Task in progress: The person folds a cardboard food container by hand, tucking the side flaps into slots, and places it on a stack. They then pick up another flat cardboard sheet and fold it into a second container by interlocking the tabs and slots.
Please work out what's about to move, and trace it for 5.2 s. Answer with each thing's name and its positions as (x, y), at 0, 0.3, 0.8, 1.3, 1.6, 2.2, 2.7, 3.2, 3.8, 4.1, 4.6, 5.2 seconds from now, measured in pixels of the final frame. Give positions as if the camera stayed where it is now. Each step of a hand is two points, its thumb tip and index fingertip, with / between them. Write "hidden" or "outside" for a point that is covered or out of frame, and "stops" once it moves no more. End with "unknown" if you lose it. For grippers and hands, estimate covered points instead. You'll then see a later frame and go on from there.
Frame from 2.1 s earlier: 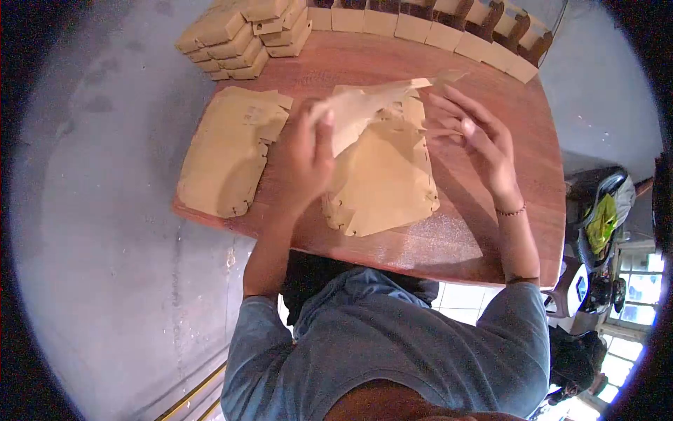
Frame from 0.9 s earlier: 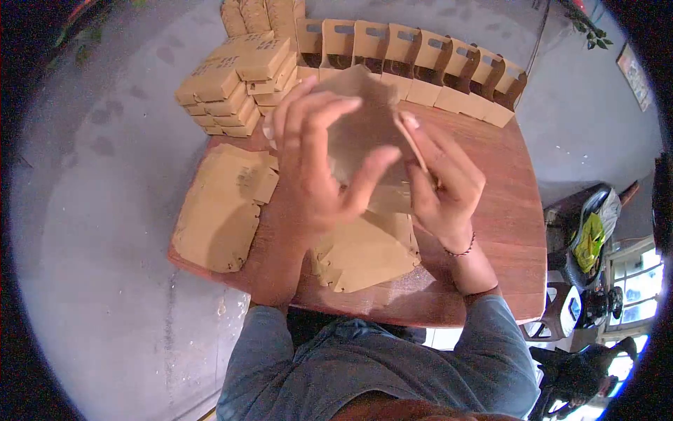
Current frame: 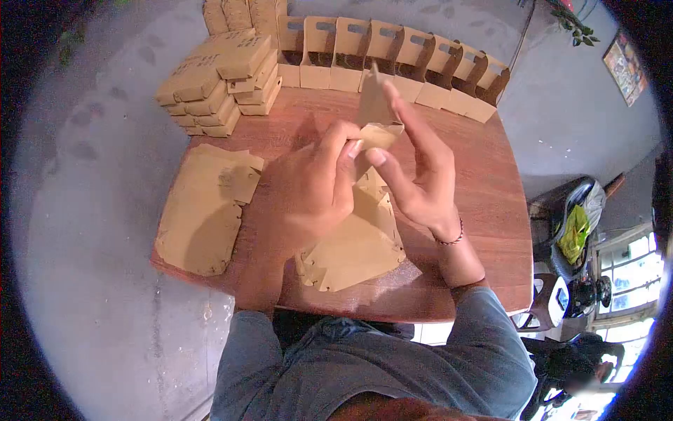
brown cardboard food container: (372, 139) (350, 159) (346, 190) (346, 201) (345, 186) (345, 185) (342, 185) (339, 175) (339, 166) (366, 125) (349, 106) (358, 136)
left hand: (349, 145)/(347, 138) (333, 144)/(334, 136) (343, 158)/(341, 161) (362, 170)/(354, 172) (365, 174)/(356, 173) (369, 182)/(361, 179) (373, 184)/(367, 179) (373, 183)/(372, 175) (363, 185)/(353, 169) (361, 151)/(351, 120) (355, 125)/(328, 78) (321, 120)/(326, 104)
right hand: (373, 152)/(392, 93) (369, 156)/(353, 129) (375, 170)/(367, 156) (387, 196)/(382, 182) (384, 189)/(382, 175) (382, 202)/(387, 165) (380, 208)/(384, 166) (379, 191)/(385, 160) (376, 195)/(381, 177) (391, 147)/(398, 143) (373, 166)/(382, 165) (358, 174)/(360, 166)

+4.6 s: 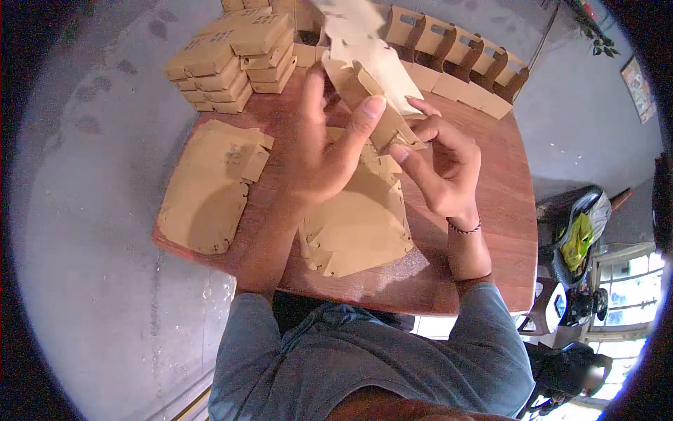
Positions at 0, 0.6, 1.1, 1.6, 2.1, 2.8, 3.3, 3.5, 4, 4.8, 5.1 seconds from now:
brown cardboard food container: (373, 84) (381, 116) (391, 136) (401, 134) (383, 155) (398, 139) (394, 142) (395, 134) (397, 126) (402, 130) (395, 130)
left hand: (380, 104)/(352, 55) (342, 97)/(349, 80) (354, 130)/(380, 116) (343, 137)/(366, 127) (372, 138)/(375, 113) (413, 187)/(397, 112) (400, 131)/(376, 91) (379, 120)/(379, 101) (375, 119)/(350, 114) (385, 125)/(373, 119) (373, 119)/(353, 118)
right hand: (393, 150)/(403, 149) (377, 156)/(379, 148) (389, 139)/(389, 118) (384, 144)/(379, 125) (391, 123)/(388, 117) (414, 105)/(405, 102) (409, 110)/(417, 93) (407, 123)/(430, 102) (394, 126)/(402, 112) (401, 126)/(402, 120) (393, 131)/(393, 119)

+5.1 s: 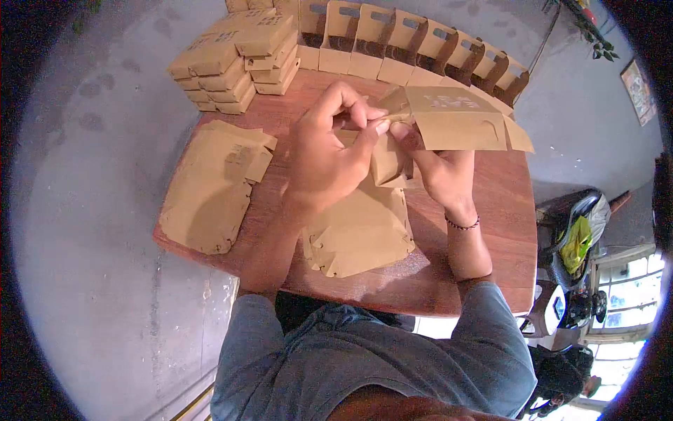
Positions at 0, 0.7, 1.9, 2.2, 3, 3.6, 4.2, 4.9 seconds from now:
brown cardboard food container: (402, 132) (297, 56) (371, 65) (337, 83) (365, 87) (363, 83) (357, 81) (360, 77)
left hand: (380, 121)/(361, 119) (218, 73)/(223, 55) (232, 75)/(204, 60) (373, 108)/(374, 101) (378, 121)/(382, 114) (381, 122)/(383, 112) (381, 120)/(384, 110) (374, 131)/(373, 97)
right hand: (399, 133)/(400, 121) (426, 129)/(431, 86) (444, 114)/(449, 103) (405, 149)/(402, 128) (389, 142)/(396, 136) (393, 137)/(403, 129) (393, 144)/(396, 129) (384, 152)/(365, 111)

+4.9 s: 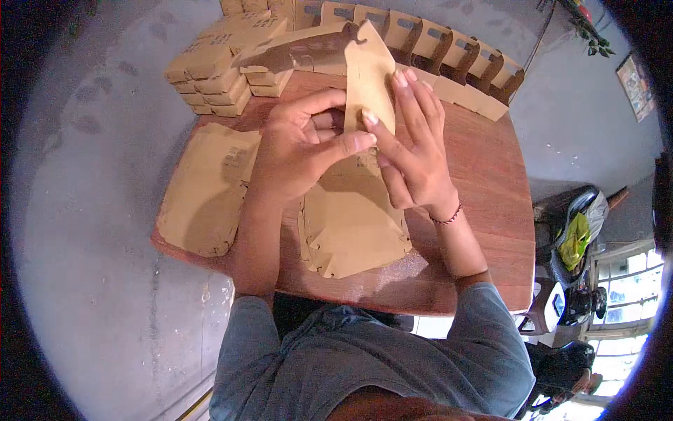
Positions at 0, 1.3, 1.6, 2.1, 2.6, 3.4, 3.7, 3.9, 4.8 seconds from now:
brown cardboard food container: (352, 79) (365, 137) (362, 152) (367, 155) (360, 139) (367, 128) (380, 135) (390, 134) (382, 126)
left hand: (367, 132)/(366, 99) (374, 124)/(367, 125) (372, 127)/(366, 135) (379, 139)/(372, 143) (379, 141)/(375, 138) (360, 140)/(354, 124) (370, 158)/(374, 144) (380, 167)/(388, 155) (357, 171)/(353, 154)
right hand: (378, 152)/(358, 113) (397, 134)/(404, 127) (389, 150)/(393, 141) (398, 163)/(399, 153) (395, 153)/(400, 134) (387, 154)/(378, 131) (393, 174)/(380, 156) (395, 180)/(387, 163) (380, 186)/(379, 168)

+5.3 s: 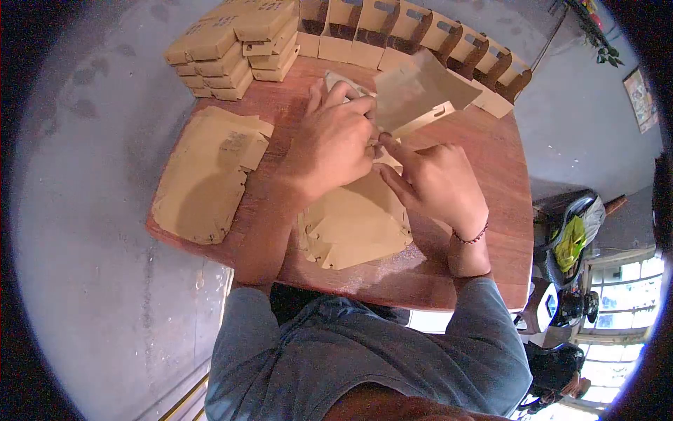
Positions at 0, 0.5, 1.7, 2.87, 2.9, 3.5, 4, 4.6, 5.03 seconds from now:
brown cardboard food container: (387, 108) (370, 90) (394, 139) (388, 137) (388, 136) (390, 138) (389, 144) (392, 145) (394, 142)
left hand: (365, 150)/(367, 140) (366, 129)/(359, 122) (367, 64)/(377, 61) (395, 113)/(369, 110) (396, 113)/(370, 111) (398, 116)/(371, 114) (399, 120)/(373, 114) (403, 123)/(381, 105) (404, 120)/(384, 94)
right hand: (388, 171)/(386, 143) (394, 153)/(406, 138) (425, 124)/(431, 126) (415, 113)/(424, 117) (414, 113)/(424, 118) (416, 113)/(428, 121) (415, 117)/(426, 123) stops

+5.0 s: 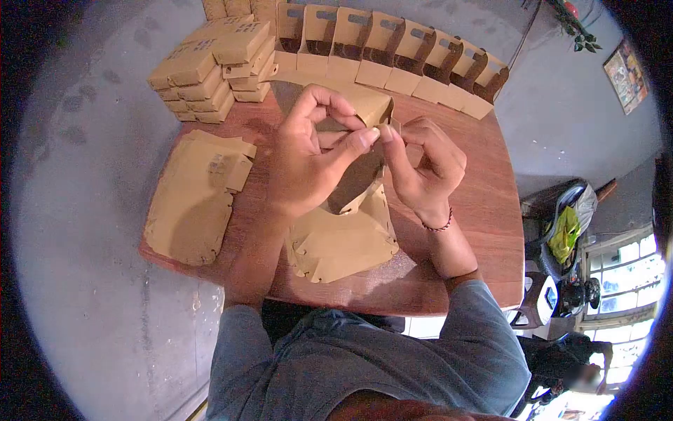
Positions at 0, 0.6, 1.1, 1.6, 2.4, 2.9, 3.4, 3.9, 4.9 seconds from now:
brown cardboard food container: (363, 156) (362, 156) (360, 159) (363, 169) (362, 166) (373, 154) (341, 166) (349, 175) (358, 172)
left hand: (370, 134)/(350, 110) (365, 134)/(351, 101) (372, 136)/(347, 113) (370, 138)/(346, 115) (364, 133)/(339, 98) (301, 91)/(296, 86) (307, 91)/(303, 95) (354, 119)/(344, 118) (359, 121)/(348, 122)
right hand: (383, 131)/(394, 136) (380, 133)/(393, 134) (368, 133)/(390, 115) (375, 135)/(372, 114) (395, 119)/(394, 99) (458, 101)/(444, 83) (424, 96)/(421, 85) (393, 124)/(391, 139) (375, 131)/(374, 126)

